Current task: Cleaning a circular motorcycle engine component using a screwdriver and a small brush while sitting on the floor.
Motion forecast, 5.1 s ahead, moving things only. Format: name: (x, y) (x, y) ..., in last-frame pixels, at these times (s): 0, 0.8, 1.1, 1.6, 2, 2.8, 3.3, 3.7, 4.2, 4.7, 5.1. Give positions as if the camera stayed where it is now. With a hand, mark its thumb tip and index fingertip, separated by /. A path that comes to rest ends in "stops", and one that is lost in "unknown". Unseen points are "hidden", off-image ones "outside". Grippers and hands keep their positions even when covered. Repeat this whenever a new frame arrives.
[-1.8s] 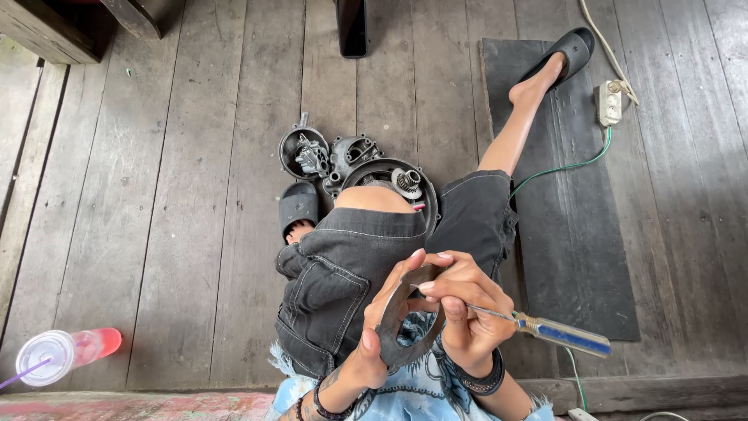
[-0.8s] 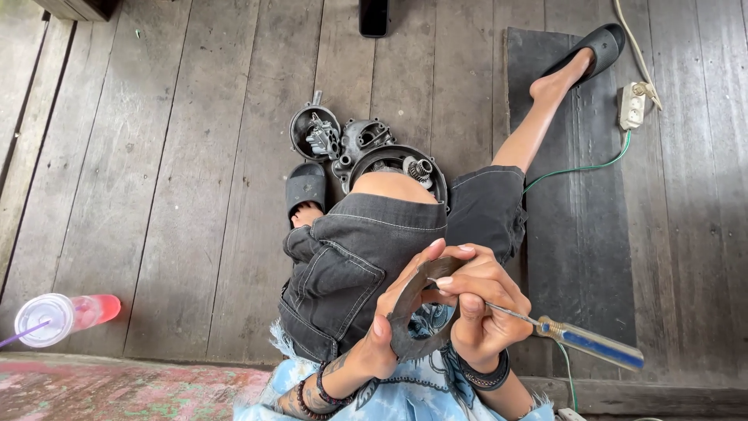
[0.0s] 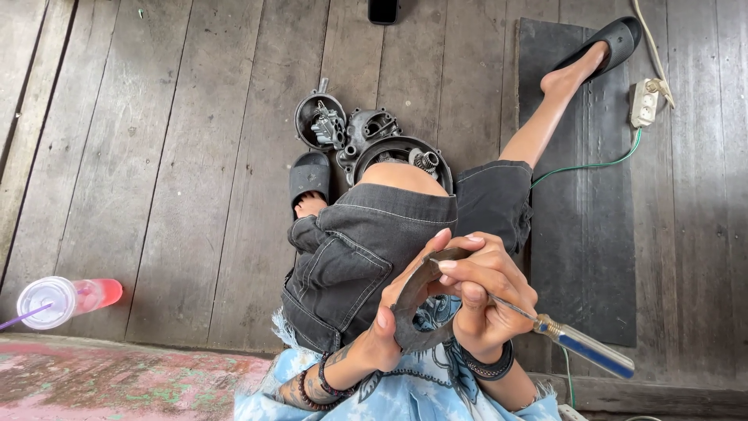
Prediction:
blue-handled screwdriver: (540, 323) (554, 323) (554, 324) (547, 323) (557, 322) (539, 329) (548, 329) (557, 323) (555, 320) (555, 311) (541, 318)

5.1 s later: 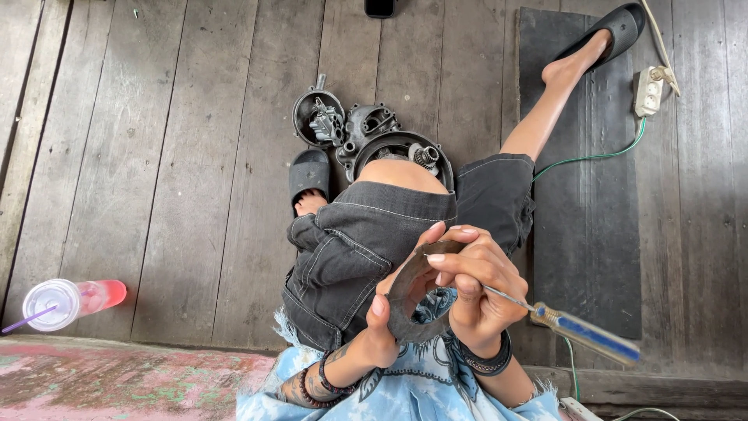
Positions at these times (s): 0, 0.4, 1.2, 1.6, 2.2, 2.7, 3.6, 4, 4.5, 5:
flat metal clutch plate ring: (428, 291) (427, 292) (427, 300) (428, 297) (425, 293) (424, 292) (424, 295) (424, 295) (424, 293) (411, 290)
blue-handled screwdriver: (538, 312) (549, 307) (530, 333) (532, 312) (537, 314) (536, 316) (535, 322) (537, 323) (525, 320) (519, 318)
left hand: (382, 294)/(441, 231) (384, 294)/(443, 232) (381, 303)/(456, 239) (380, 297)/(448, 235) (379, 294)/(445, 232) (380, 294)/(444, 233) (376, 296)/(439, 236) (377, 296)/(441, 235) (378, 296)/(441, 233) (362, 293)/(423, 241)
right hand: (459, 273)/(435, 266) (460, 273)/(436, 270) (475, 296)/(443, 281) (465, 277)/(459, 274) (464, 275)/(450, 270) (465, 272)/(450, 268) (457, 276)/(442, 274) (453, 276)/(439, 271) (452, 273)/(435, 266) (441, 275)/(427, 268)

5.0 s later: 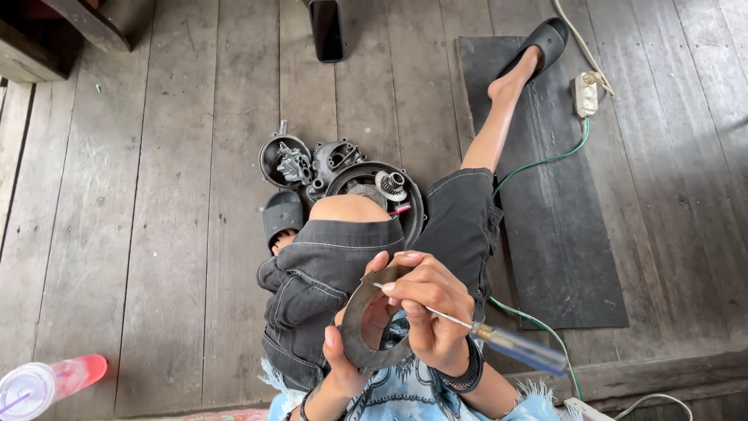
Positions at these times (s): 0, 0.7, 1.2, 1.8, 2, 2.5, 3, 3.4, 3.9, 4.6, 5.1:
left hand: (332, 328)/(387, 269) (329, 327)/(387, 272) (333, 325)/(384, 260) (340, 339)/(393, 261) (338, 338)/(397, 261) (340, 339)/(396, 261) (341, 339)/(394, 259) (340, 333)/(396, 258) stops

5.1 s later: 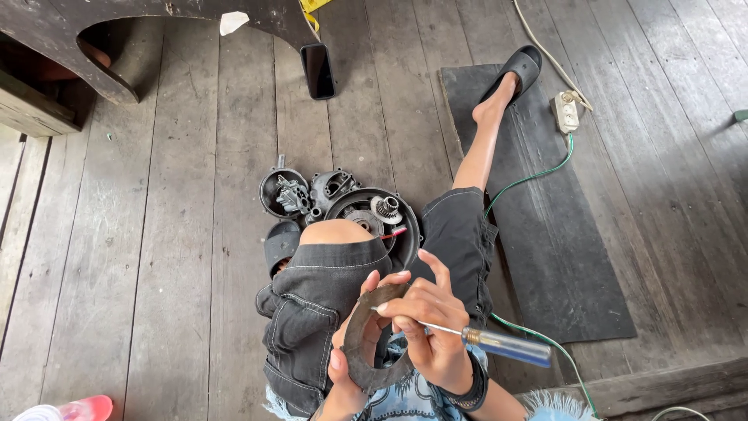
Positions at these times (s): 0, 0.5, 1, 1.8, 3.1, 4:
flat metal clutch plate ring: (381, 336) (381, 336) (380, 334) (366, 338) (368, 337) (363, 333)
blue-handled screwdriver: (465, 334) (469, 340) (451, 333) (498, 340) (475, 331) (475, 323)
left hand: (336, 347)/(381, 273) (339, 345)/(381, 273) (337, 348)/(381, 274) (327, 364)/(361, 277) (346, 360)/(363, 279) (342, 353)/(358, 276)
right hand: (395, 313)/(381, 315) (398, 317)/(384, 318) (384, 317)/(376, 319) (437, 313)/(422, 310) (405, 298)/(393, 298) (399, 299)/(389, 298)

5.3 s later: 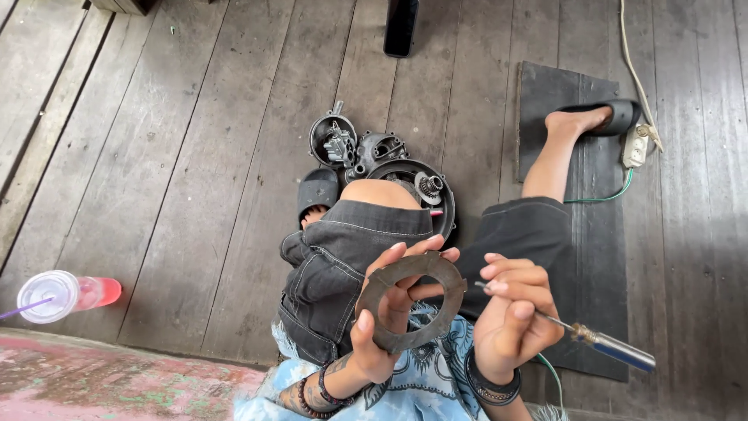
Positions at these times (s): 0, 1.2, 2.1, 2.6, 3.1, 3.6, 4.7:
flat metal clutch plate ring: (411, 302) (402, 300) stops
blue-handled screwdriver: (570, 329) (545, 318) (548, 321) (533, 328) (539, 329) stops
left hand: (370, 308)/(402, 242) (412, 386)/(382, 254) (398, 396)/(389, 255) (407, 400)/(392, 255) (409, 400)/(390, 259) (409, 403)/(389, 259) (417, 403)/(389, 264)
right hand: (523, 299)/(497, 291) (485, 281)/(471, 273) (489, 282)/(478, 274) (465, 297)/(455, 287) (489, 291)/(477, 284) (477, 299)/(466, 289) (478, 298)/(464, 290)

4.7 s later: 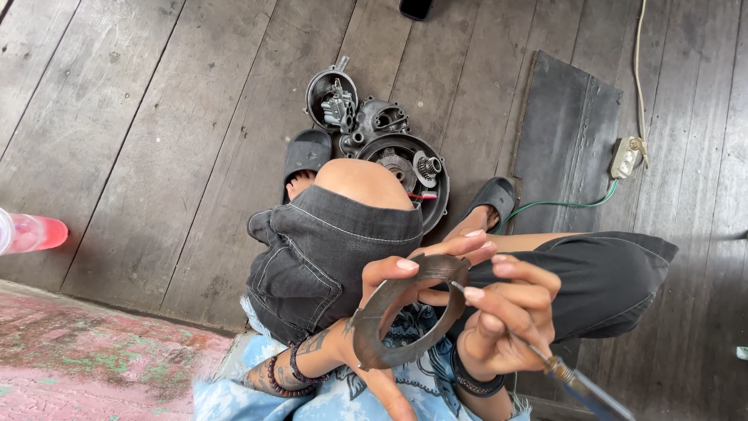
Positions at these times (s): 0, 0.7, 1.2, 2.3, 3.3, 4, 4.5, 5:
flat metal clutch plate ring: (410, 310) (411, 311) (418, 310) (426, 290) stops
blue-handled screwdriver: (548, 360) (549, 355) (579, 358) (535, 336) (538, 332) (538, 334) (528, 338) (521, 341)
left hand: outside/(410, 270) outside/(411, 271) (411, 417)/(413, 268) (454, 368)/(445, 228) (458, 375)/(442, 225) (457, 376)/(441, 228) (456, 371)/(433, 230) (458, 363)/(430, 229)
right hand: (487, 308)/(469, 294) (492, 304)/(477, 290) (540, 321)/(519, 294) (473, 279)/(456, 261) (474, 274)/(454, 259) (474, 275)/(455, 262) (467, 279)/(449, 264) (464, 292)/(447, 275)

